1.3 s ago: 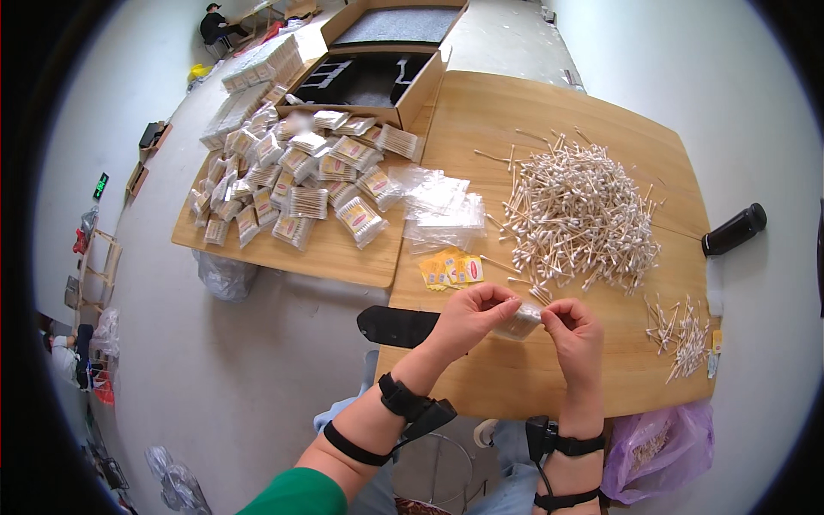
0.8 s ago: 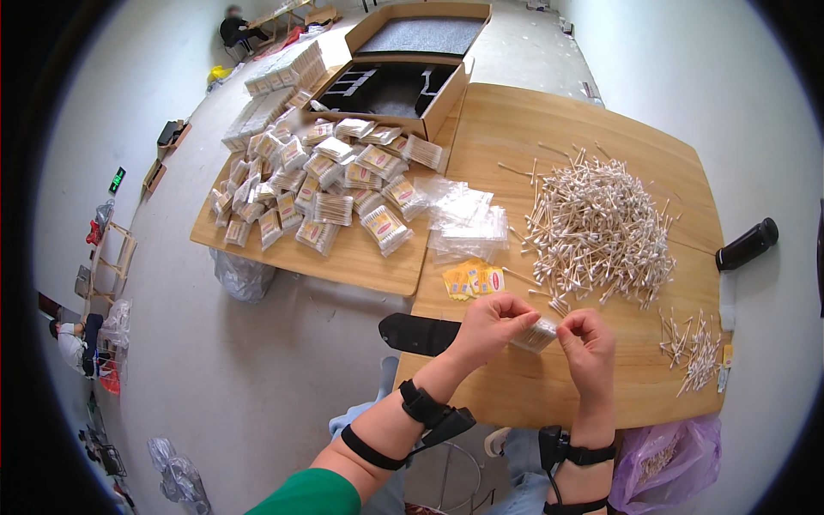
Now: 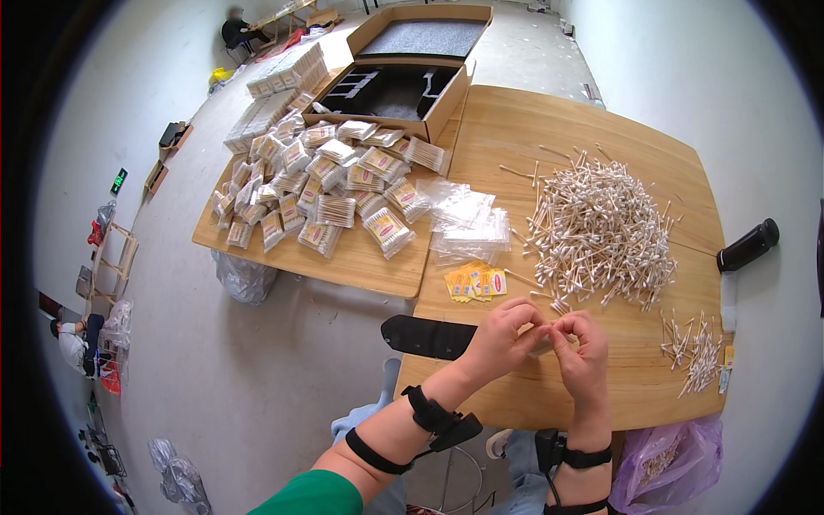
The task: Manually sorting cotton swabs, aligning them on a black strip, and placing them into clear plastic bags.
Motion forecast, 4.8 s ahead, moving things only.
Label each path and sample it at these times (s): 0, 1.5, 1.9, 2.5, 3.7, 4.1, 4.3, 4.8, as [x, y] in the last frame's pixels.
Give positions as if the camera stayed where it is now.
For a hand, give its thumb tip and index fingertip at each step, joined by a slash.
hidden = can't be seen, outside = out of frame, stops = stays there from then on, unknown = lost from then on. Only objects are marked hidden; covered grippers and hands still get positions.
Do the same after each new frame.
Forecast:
clear bag filled with cotton swabs: [539, 342] [549, 332] [550, 333] [521, 305] hidden hidden hidden hidden
empty clear plastic bag: hidden hidden hidden hidden hidden [427, 215] [492, 310] [525, 352]
left hand: [548, 331]/[540, 326] [539, 333]/[529, 325] [538, 333]/[527, 326] [508, 297]/[503, 299] [452, 204]/[440, 202] [436, 214]/[424, 218] [495, 322]/[484, 322] [532, 324]/[527, 324]
right hand: [550, 332]/[556, 332] [561, 337]/[572, 334] [561, 336]/[572, 333] [584, 326]/[589, 327] [586, 319]/[588, 323] [572, 320]/[572, 322] [514, 329]/[511, 327] [541, 336]/[538, 346]

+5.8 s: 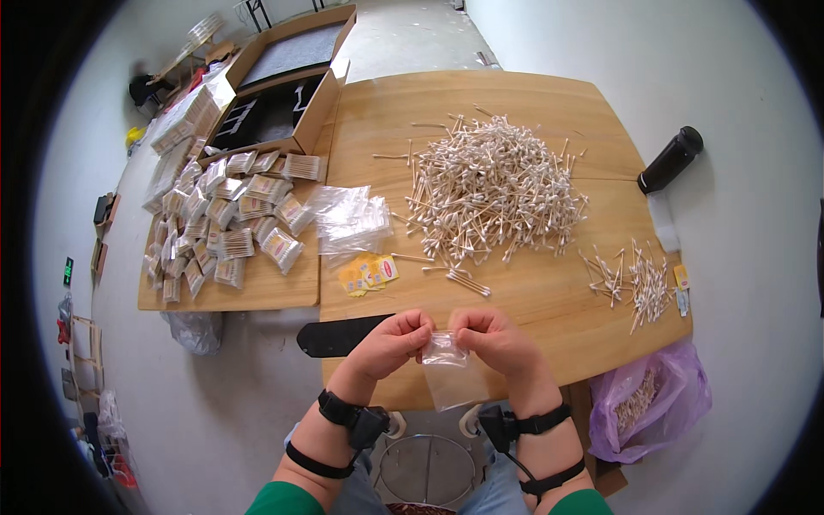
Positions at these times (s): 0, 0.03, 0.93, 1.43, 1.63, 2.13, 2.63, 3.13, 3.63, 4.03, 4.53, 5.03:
empty clear plastic bag: [451, 370] [447, 371] [398, 340] [301, 322] [293, 339] [292, 339] [289, 340] [293, 336] [286, 339] [307, 339] [315, 339] [320, 339]
small bunch of cotton swabs: [467, 282] [467, 282] [467, 282] [467, 282] [467, 282] [467, 282] [467, 282] [467, 282] [467, 282] [467, 282] [457, 290] [441, 332]
single cotton swab: hidden hidden hidden hidden hidden hidden hidden hidden hidden [413, 257] [413, 257] [440, 277]
left hand: [424, 327]/[427, 334] [424, 327]/[428, 335] [416, 360]/[409, 324] [299, 336]/[291, 307] [301, 362]/[295, 329] [301, 355]/[293, 322] [306, 346]/[316, 320] [305, 346]/[318, 311] [310, 346]/[326, 309] [338, 349]/[356, 313] [369, 343]/[379, 307] [439, 297]/[429, 264]
right hand: [453, 332]/[451, 340] [457, 331]/[454, 340] [430, 359]/[394, 350] [445, 330]/[419, 309] [446, 324]/[425, 309] [450, 321]/[434, 308] [450, 321]/[435, 308] [452, 316]/[438, 305] [455, 313]/[443, 301] [472, 299]/[463, 290] [472, 298]/[475, 290] [458, 327]/[459, 318]

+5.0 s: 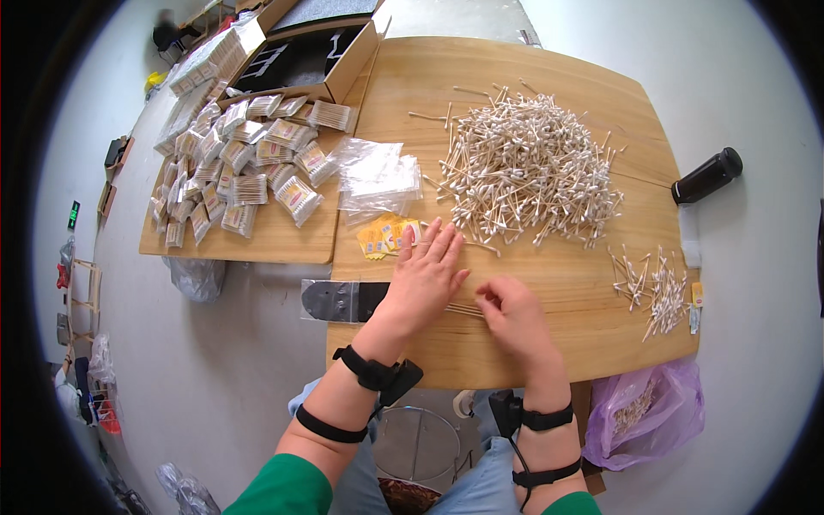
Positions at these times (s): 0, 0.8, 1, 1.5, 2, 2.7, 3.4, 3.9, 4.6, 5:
single cotton swab: [466, 249] [508, 292] [595, 279] hidden hidden hidden hidden hidden hidden hidden
single cotton swab: hidden hidden hidden hidden hidden [475, 277] [477, 282] [612, 274] hidden hidden
left hand: [462, 270]/[456, 234] [441, 294]/[458, 288] [432, 292]/[445, 289] [457, 284]/[470, 272] [456, 271]/[464, 255] [452, 274]/[448, 269] [456, 277]/[451, 275] [470, 270]/[476, 242] [441, 261]/[441, 256] [449, 266]/[445, 262]
right hand: [478, 304]/[480, 296] [524, 295]/[531, 291] [600, 289]/[607, 289] [499, 273]/[494, 251] [497, 290]/[493, 280] [496, 281]/[492, 268] [477, 289]/[482, 278] [604, 278]/[610, 269] [518, 275]/[519, 266] [471, 277]/[477, 257]

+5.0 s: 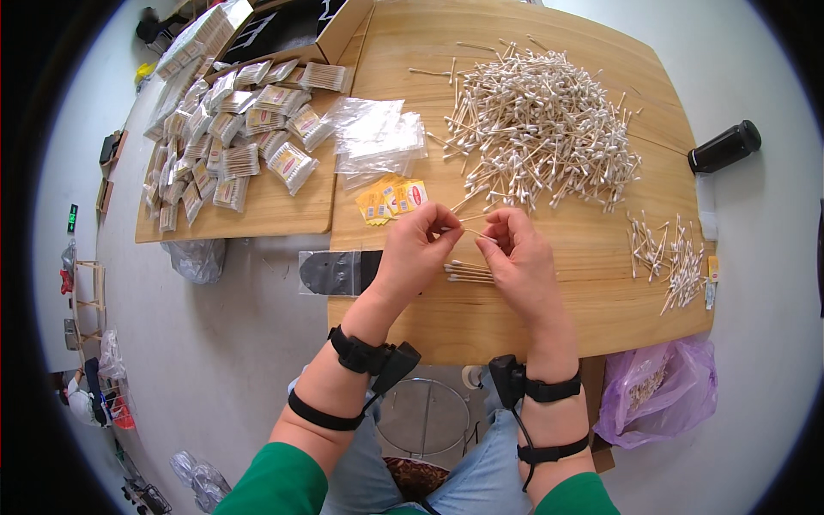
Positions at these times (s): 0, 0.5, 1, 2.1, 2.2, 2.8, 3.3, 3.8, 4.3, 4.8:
single cotton swab: [474, 218] [473, 217] [478, 248] hidden hidden hidden hidden hidden hidden hidden
single cotton swab: hidden hidden hidden [473, 225] [474, 228] [475, 235] [474, 237] [486, 263] hidden hidden
left hand: [457, 231]/[452, 227] [453, 229]/[447, 220] [452, 247]/[449, 243] [449, 224]/[445, 220] [449, 226]/[445, 222] [446, 230]/[442, 226] [451, 230]/[449, 227] [460, 252]/[459, 248] [461, 233]/[462, 225] [463, 243]/[460, 235]
right hand: [481, 243]/[488, 221] [605, 233]/[604, 227] [544, 235]/[555, 232] [499, 233]/[496, 219] [499, 231]/[496, 216] [513, 243]/[518, 234] [518, 240]/[525, 238] [601, 241]/[606, 229] [521, 243]/[519, 219] [515, 241]/[521, 232]

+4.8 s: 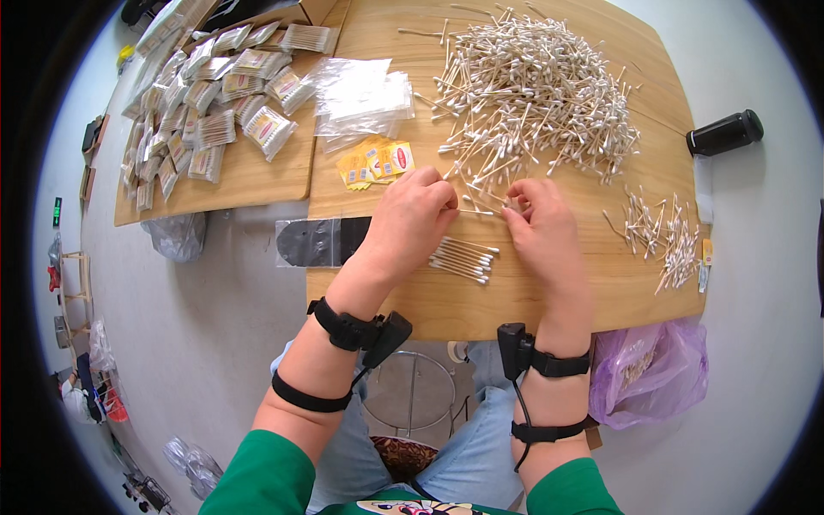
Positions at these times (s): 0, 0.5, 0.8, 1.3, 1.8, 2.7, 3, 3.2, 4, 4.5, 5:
single cotton swab: hidden [529, 192] [546, 184] [589, 209] [647, 208] hidden hidden hidden hidden hidden hidden
left hand: [452, 211]/[448, 201] [456, 203]/[467, 180] [456, 199]/[457, 190] [448, 196]/[443, 191] [439, 197]/[434, 192] [430, 194]/[427, 189] [448, 213]/[447, 208] [449, 229]/[446, 223] [457, 233]/[453, 229] [482, 208]/[475, 195] [474, 198]/[470, 195]
right hand: [508, 209]/[513, 201] [541, 205]/[544, 204] [558, 202]/[556, 198] [588, 202]/[591, 201] [647, 222]/[648, 221] [495, 233]/[495, 226] [509, 217]/[512, 210] [513, 219]/[518, 216] [532, 214]/[537, 214] [518, 218]/[529, 211] [537, 208]/[545, 211]

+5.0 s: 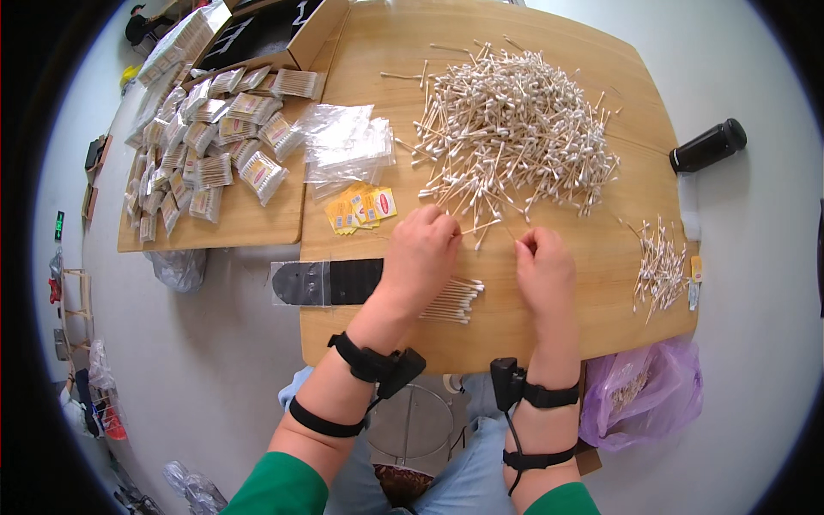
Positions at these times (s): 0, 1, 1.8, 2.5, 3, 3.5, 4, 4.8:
left hand: [456, 237]/[452, 235] [449, 273]/[440, 266] [414, 252]/[442, 231] [439, 280]/[430, 237] [444, 278]/[435, 240] [450, 275]/[439, 238] [446, 278]/[440, 246] [446, 277]/[438, 239]
right hand: [518, 243]/[526, 245] [522, 246]/[528, 237] [497, 269]/[474, 241] [530, 268]/[502, 259] [495, 260]/[488, 267] [494, 262]/[487, 269] [504, 272]/[493, 276] [484, 302]/[474, 311]

